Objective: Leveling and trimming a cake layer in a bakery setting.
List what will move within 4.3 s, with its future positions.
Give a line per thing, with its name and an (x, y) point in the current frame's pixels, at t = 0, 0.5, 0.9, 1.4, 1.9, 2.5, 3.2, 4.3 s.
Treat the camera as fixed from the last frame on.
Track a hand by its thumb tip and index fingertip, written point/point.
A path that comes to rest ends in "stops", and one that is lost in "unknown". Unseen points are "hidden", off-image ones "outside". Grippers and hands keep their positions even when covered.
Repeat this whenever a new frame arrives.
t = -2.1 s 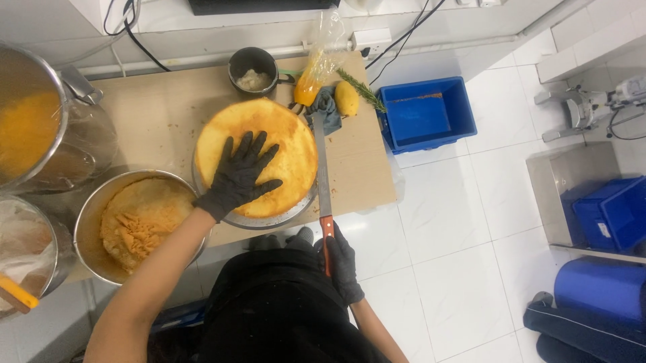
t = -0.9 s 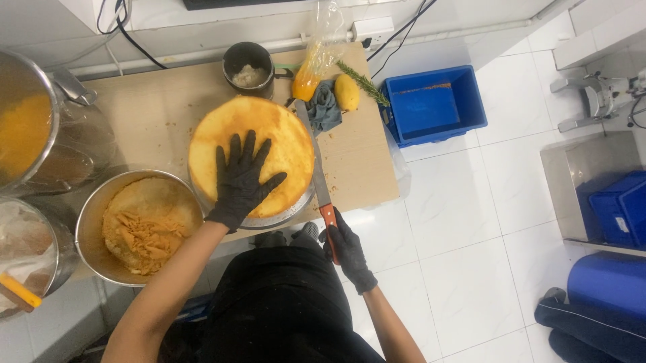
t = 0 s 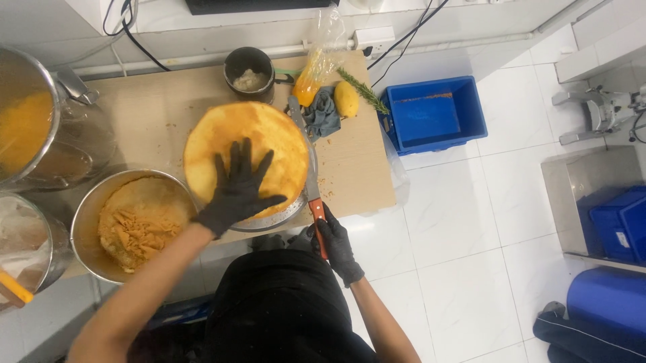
long serrated knife with red-brown handle: (311, 182) (310, 180) (322, 239) (312, 187) (316, 224) (307, 183) (319, 236) (309, 214)
left hand: (281, 199)/(267, 154) (269, 224)/(279, 186) (273, 220)/(280, 181) (292, 208)/(288, 166) (295, 207)/(287, 162) (289, 231)/(291, 170) (271, 226)/(278, 186) (293, 209)/(281, 159)
right hand: (319, 221)/(320, 204) (323, 222)/(321, 204) (333, 274)/(332, 254) (327, 229)/(325, 211) (326, 259)/(329, 235) (318, 221)/(317, 203) (331, 273)/(331, 252) (319, 255)/(321, 233)

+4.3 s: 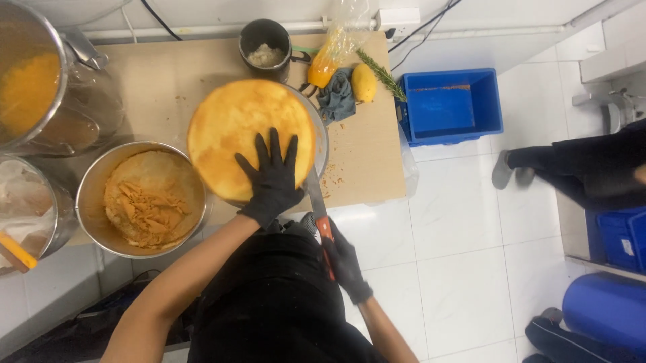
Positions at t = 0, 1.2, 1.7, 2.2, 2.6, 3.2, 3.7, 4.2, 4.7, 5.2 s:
long serrated knife with red-brown handle: (317, 200) (323, 212) (327, 218) (309, 182) (313, 185) (309, 194) (314, 211) (302, 190) (323, 218) (314, 188)
left hand: (302, 193)/(292, 141) (275, 180)/(271, 142) (287, 166)/(269, 130) (296, 156)/(266, 122) (286, 149)/(282, 113) (290, 144)/(271, 108) (291, 137)/(264, 100) (289, 134)/(267, 95) (284, 130)/(272, 93) (288, 122)/(258, 86)
right hand: (325, 241)/(328, 220) (333, 249)/(333, 228) (336, 257)/(337, 234) (313, 220)/(317, 201) (319, 227)/(323, 207) (316, 233)/(320, 210) (318, 251)/(323, 228) (301, 222)/(308, 202) (332, 257)/(333, 235) (321, 226)/(325, 203)

